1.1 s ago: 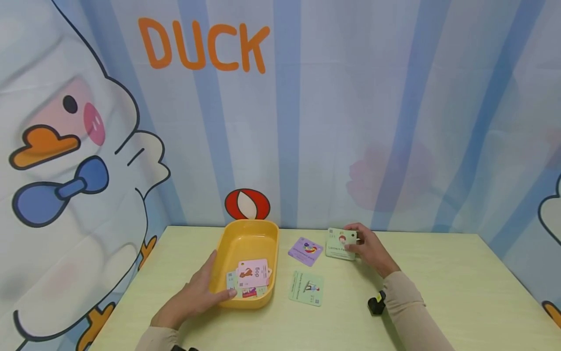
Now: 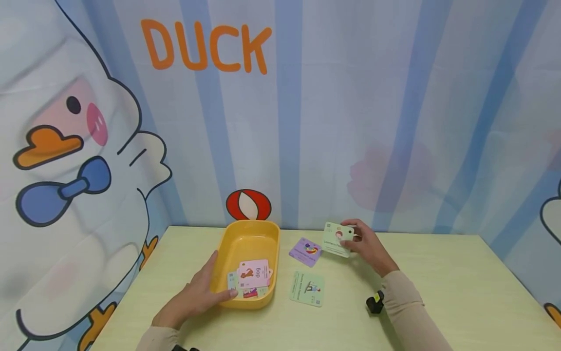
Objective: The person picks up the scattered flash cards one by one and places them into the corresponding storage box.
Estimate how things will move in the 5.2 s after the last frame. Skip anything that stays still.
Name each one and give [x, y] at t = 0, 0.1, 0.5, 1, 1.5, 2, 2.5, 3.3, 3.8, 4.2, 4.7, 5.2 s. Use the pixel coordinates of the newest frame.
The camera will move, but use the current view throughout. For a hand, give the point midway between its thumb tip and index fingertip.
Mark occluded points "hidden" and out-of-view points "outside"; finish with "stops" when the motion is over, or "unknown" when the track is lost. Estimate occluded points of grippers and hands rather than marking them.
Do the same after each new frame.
light green flash card with a round reddish picture: [337, 240] [336, 239] [328, 238] [316, 237] [303, 239] [294, 239] [282, 241] [264, 249] [260, 253] [256, 258] [253, 280] [253, 280]
right hand: [335, 227] [334, 227] [327, 226] [316, 225] [303, 227] [295, 227] [283, 229] [268, 236] [263, 240] [260, 244] [267, 244] [271, 243]

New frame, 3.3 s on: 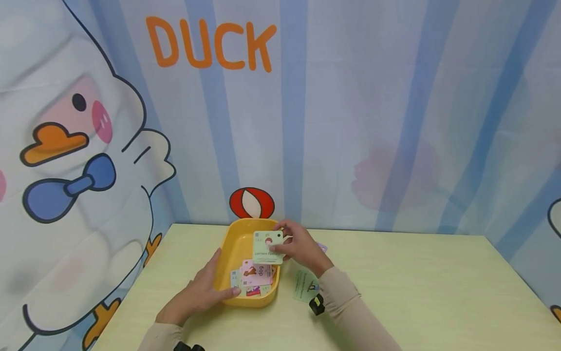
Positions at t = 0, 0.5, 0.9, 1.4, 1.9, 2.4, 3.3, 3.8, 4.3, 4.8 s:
light green flash card with a round reddish picture: [267, 248] [263, 251] [259, 256] [256, 278] stops
right hand: [271, 235] [266, 239] [263, 243] [270, 243] [274, 242] [280, 242] [307, 256] [315, 264] [317, 274] [316, 278]

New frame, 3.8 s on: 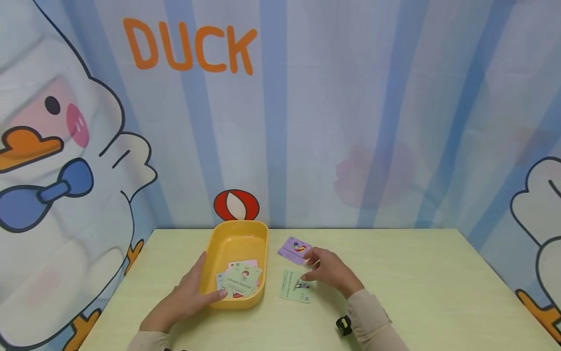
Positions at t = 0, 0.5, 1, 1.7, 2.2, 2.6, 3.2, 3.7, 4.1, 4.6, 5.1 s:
light green flash card with a blue figure: [296, 287] [296, 287] [296, 285] [297, 285] [297, 284] [297, 284] [297, 284] [297, 284] [296, 283] [295, 282] [293, 268]
right hand: [301, 262] [303, 271] [302, 275] [302, 274] [302, 274] [301, 273] [301, 273] [300, 271] [299, 270] [297, 267] [295, 254]

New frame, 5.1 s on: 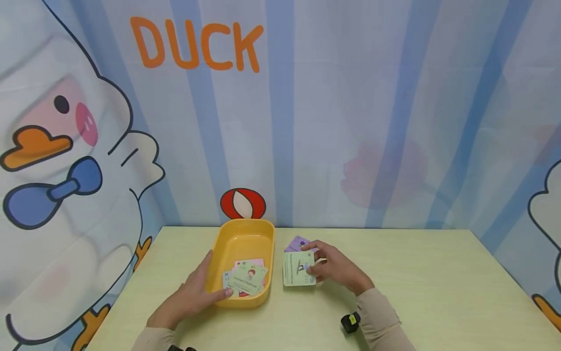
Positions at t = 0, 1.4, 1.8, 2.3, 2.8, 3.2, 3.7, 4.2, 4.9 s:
light green flash card with a blue figure: [299, 268] [274, 245] [268, 244] [261, 245] [253, 251] [249, 255] [249, 258] [247, 278] [247, 278]
right hand: [302, 254] [280, 233] [274, 232] [267, 233] [260, 239] [256, 242] [255, 244] [262, 242] [278, 238]

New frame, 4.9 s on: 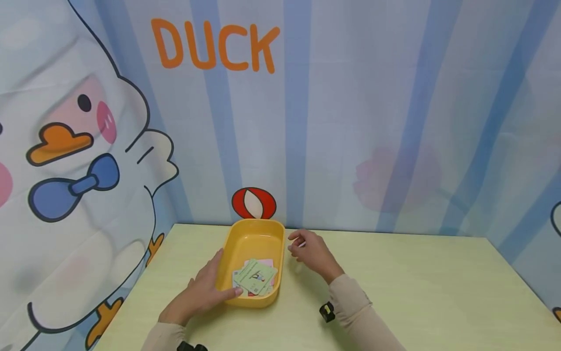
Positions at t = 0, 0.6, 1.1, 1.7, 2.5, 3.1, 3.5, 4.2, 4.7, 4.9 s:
purple flash card: [317, 253] [317, 253] [317, 253] [312, 253] [313, 257] [312, 263] [311, 269] [312, 272] [316, 272] [319, 270]
right hand: [288, 239] [309, 240] [310, 244] [309, 247] [312, 246] [313, 249] [312, 253] [313, 254] [315, 252] [317, 250]

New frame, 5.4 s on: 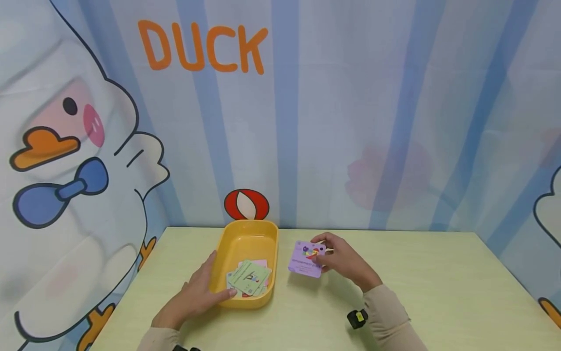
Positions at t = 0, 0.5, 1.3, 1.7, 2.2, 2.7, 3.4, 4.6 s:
purple flash card: [307, 259] [302, 257] [291, 254] [285, 255] [279, 257] [271, 258] [264, 260] [251, 276]
right hand: [309, 245] [305, 242] [294, 240] [289, 242] [283, 244] [277, 244] [270, 246] [260, 248]

